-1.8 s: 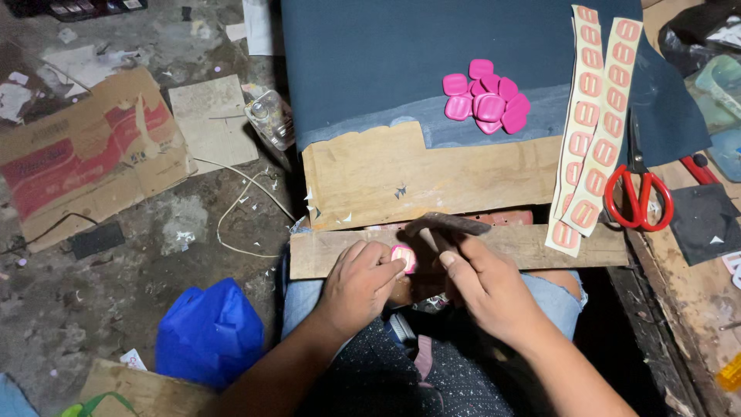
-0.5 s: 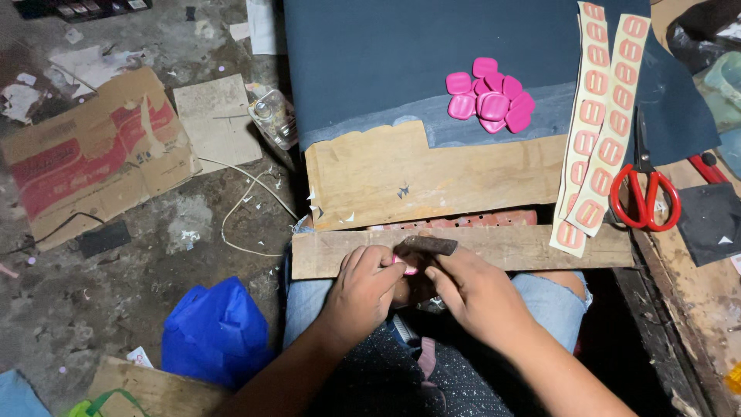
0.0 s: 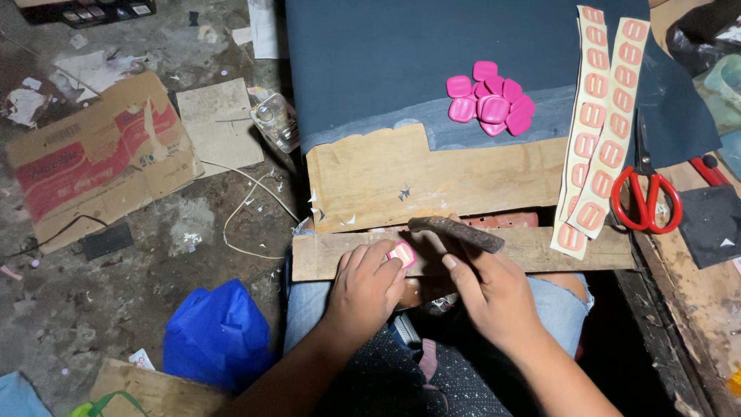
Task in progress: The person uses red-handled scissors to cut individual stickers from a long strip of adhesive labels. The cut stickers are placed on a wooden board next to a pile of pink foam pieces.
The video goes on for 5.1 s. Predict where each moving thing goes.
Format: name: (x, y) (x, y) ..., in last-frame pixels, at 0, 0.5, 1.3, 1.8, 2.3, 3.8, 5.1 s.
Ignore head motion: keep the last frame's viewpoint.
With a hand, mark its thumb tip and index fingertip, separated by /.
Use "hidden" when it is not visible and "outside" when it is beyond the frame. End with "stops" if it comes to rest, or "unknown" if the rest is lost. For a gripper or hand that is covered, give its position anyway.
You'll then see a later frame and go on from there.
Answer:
wooden-handled hammer: (449, 246) (435, 249) (445, 246) (440, 245) (440, 249) (471, 299) (470, 263)
pink rounded buckle piece: (402, 255) (399, 260) (399, 259) (396, 258) (393, 261) (386, 266) (390, 277)
left hand: (402, 277)/(401, 262) (399, 278)/(397, 267) (407, 273)/(401, 257) (397, 277)/(398, 264) (401, 287)/(394, 266) (389, 267)/(396, 262) (391, 282)/(391, 273)
right hand: (450, 266)/(450, 245) (434, 271)/(437, 255) (445, 264)/(452, 240) (439, 263)/(441, 251) (438, 268)/(438, 242) (463, 268)/(449, 253) (476, 273)/(476, 235)

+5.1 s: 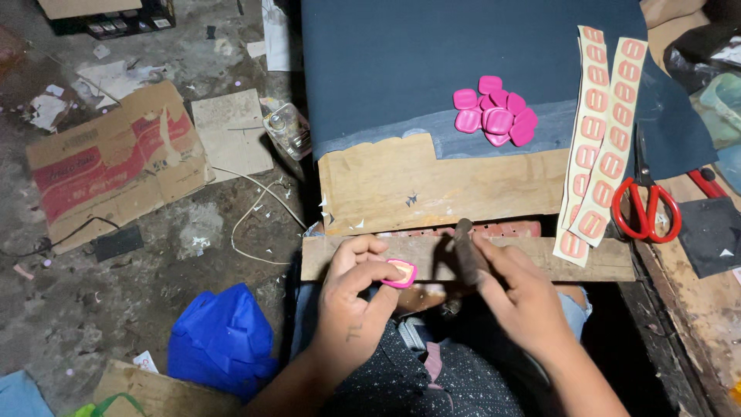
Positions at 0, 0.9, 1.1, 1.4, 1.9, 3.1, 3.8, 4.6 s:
wooden-handled hammer: (475, 269) (501, 272) stops
pink rounded buckle piece: (399, 273) (441, 285) (465, 226) (522, 142) stops
cream strip of pink stickers: (616, 141) (616, 141) (616, 141) (616, 141) (620, 139) (587, 159) (556, 179) (513, 181)
cream strip of pink stickers: (593, 136) (593, 136) (593, 136) (593, 136) (593, 136) (553, 132) (548, 136) (542, 141)
left hand: (398, 284)/(398, 275) (428, 292)/(420, 273) (413, 262)/(401, 240) (398, 253)/(392, 238) (396, 253)/(389, 237) (502, 207)/(502, 219) (480, 251)/(483, 249) (411, 226)/(409, 219)
right hand: (480, 279)/(481, 241) (439, 301)/(431, 280) (468, 230)/(463, 221) (543, 148)/(556, 136) (569, 228)/(614, 228) (524, 234)/(521, 229) (502, 244)/(496, 234) (613, 212)/(644, 200)

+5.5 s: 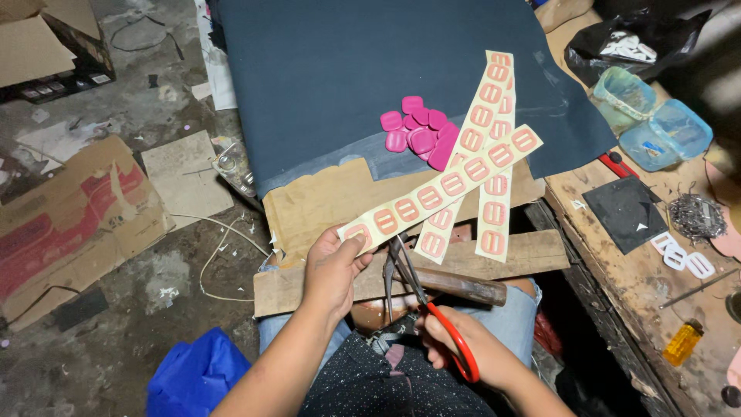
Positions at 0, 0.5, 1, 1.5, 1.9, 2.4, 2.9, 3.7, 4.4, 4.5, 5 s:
red-handled scissors: (426, 303) (407, 294) (407, 297) (415, 307) (441, 312) (432, 305) (411, 296) (410, 309) (423, 319) (422, 318) (431, 316)
cream strip of pink stickers: (441, 191) (444, 198) (443, 200) (453, 193) (454, 191) (441, 199) (442, 215) (453, 208) stops
square sticker with pink back: hidden hidden hidden (347, 224) (367, 190) stops
square sticker with pink back: hidden hidden hidden hidden hidden hidden hidden (347, 235) (370, 192) (370, 190) (369, 183)
left hand: (359, 236)/(359, 226) (366, 247)/(366, 238) (366, 253)/(366, 244) (346, 226)/(341, 210) (388, 242)/(357, 224) (370, 237)/(371, 226) (371, 254)/(375, 247) (353, 231)/(352, 226) (373, 201)/(362, 181) (371, 201)/(363, 178) (372, 212)/(372, 199)
right hand: (429, 321)/(421, 328) (400, 310)/(406, 321) (406, 311)/(417, 331) (419, 314)/(414, 335) (448, 321)/(431, 338) (435, 315)/(427, 331) (410, 309)/(411, 324) (410, 321)/(414, 336) (418, 336)/(424, 345) (418, 334)/(423, 343) (425, 333)/(421, 337)

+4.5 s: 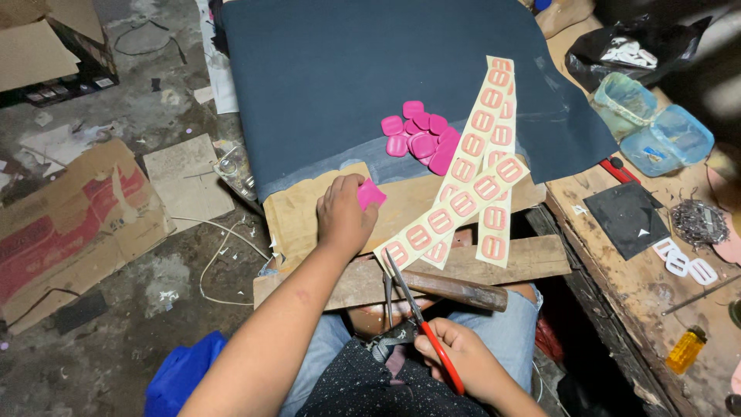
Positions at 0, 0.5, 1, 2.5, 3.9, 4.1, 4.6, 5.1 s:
red-handled scissors: (423, 323) (431, 321) (444, 329) (414, 315) (420, 327) (419, 327) (420, 330) (420, 348)
cream strip of pink stickers: (453, 212) (453, 212) (441, 210) (444, 221) (421, 254) (421, 254) (421, 255) (427, 262)
square sticker with pink back: hidden hidden hidden (348, 235) (370, 203) stops
left hand: (371, 205)/(363, 182) (372, 216)/(372, 203) (386, 242)/(379, 216) (351, 227)/(345, 215) (372, 278)/(370, 264) (373, 278)/(369, 263) (371, 280)/(364, 267) (381, 228)/(370, 219)
right hand: (418, 340)/(423, 348) (425, 338)/(421, 342) (448, 346)/(430, 347) (412, 329)/(416, 342) (418, 347)/(422, 354) (416, 346)/(422, 353) (416, 347)/(429, 362) (417, 372)/(448, 369)

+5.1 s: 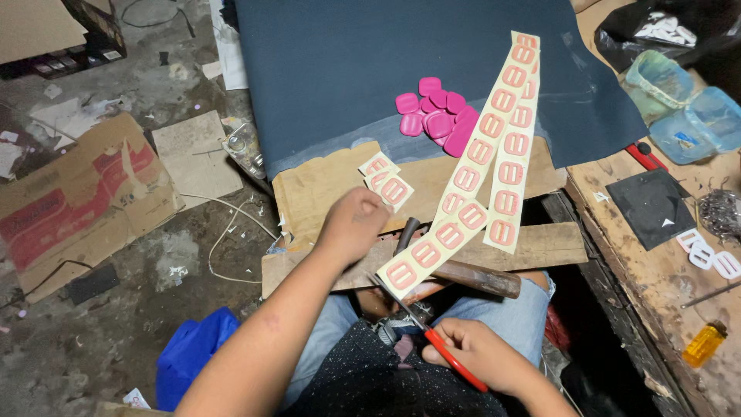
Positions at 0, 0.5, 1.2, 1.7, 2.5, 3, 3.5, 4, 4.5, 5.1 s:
red-handled scissors: (427, 331) (429, 342) (449, 324) (428, 315) (427, 320) (459, 332) (430, 315) (426, 315) (427, 319) (428, 338)
cream strip of pink stickers: (438, 246) (427, 249) (420, 242) (420, 247) (431, 240) (421, 232) (403, 253) (404, 258) (416, 250) (413, 248)
square sticker with pink back: hidden hidden hidden hidden hidden hidden hidden hidden (368, 265) (384, 177)
left hand: (392, 210)/(381, 201) (389, 271)/(383, 245) (388, 262)/(388, 251) (388, 270)/(390, 265) (378, 197)/(360, 177) (398, 251)/(388, 239) (378, 266)/(380, 258) (379, 274)/(381, 267) (368, 260)/(364, 246) (402, 274)/(390, 249)
right hand: (424, 354)/(455, 353) (440, 379)/(451, 363) (447, 349)/(447, 347) (424, 334)/(430, 339) (422, 338)/(443, 348) (459, 357)/(460, 354) (426, 336)/(432, 339) (423, 334)/(432, 342) (423, 336)/(435, 349) (424, 360)/(449, 357)

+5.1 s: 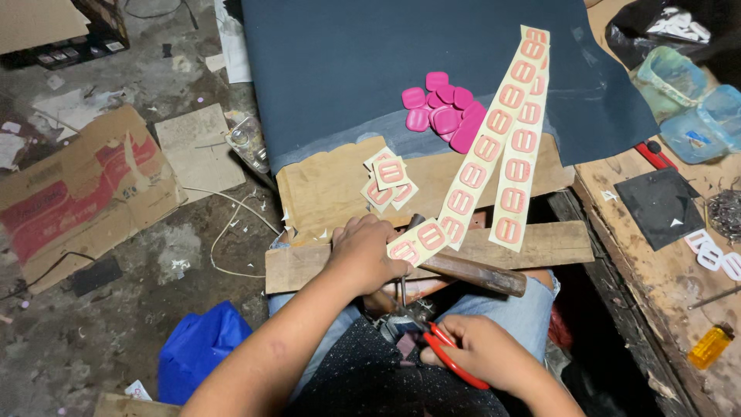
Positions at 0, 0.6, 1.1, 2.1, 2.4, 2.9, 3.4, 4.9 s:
red-handled scissors: (431, 335) (444, 314) (437, 311) (486, 320) (486, 312) (508, 304) (539, 314) (439, 323)
cream strip of pink stickers: (417, 244) (404, 249) (402, 260) (428, 246) (418, 164) (413, 136) stops
cream strip of pink stickers: (493, 136) (493, 136) (493, 136) (493, 136) (493, 136) (494, 131) (503, 145) (471, 214)
square sticker with pink back: hidden hidden hidden (406, 247) (396, 169) (387, 155) stops
left hand: (406, 271)/(393, 245) (390, 261)/(396, 245) (390, 272)/(395, 261) (410, 259)/(401, 231) (406, 179)/(391, 162) (460, 232)/(446, 204) (488, 229)/(487, 211) (394, 280)/(389, 266)
right hand: (426, 357)/(451, 354) (438, 336)/(445, 334) (431, 329)/(442, 341) (478, 341)/(490, 347) (478, 332)/(485, 335) (494, 316)/(495, 323) (521, 329)/(511, 319) (435, 344)/(444, 351)

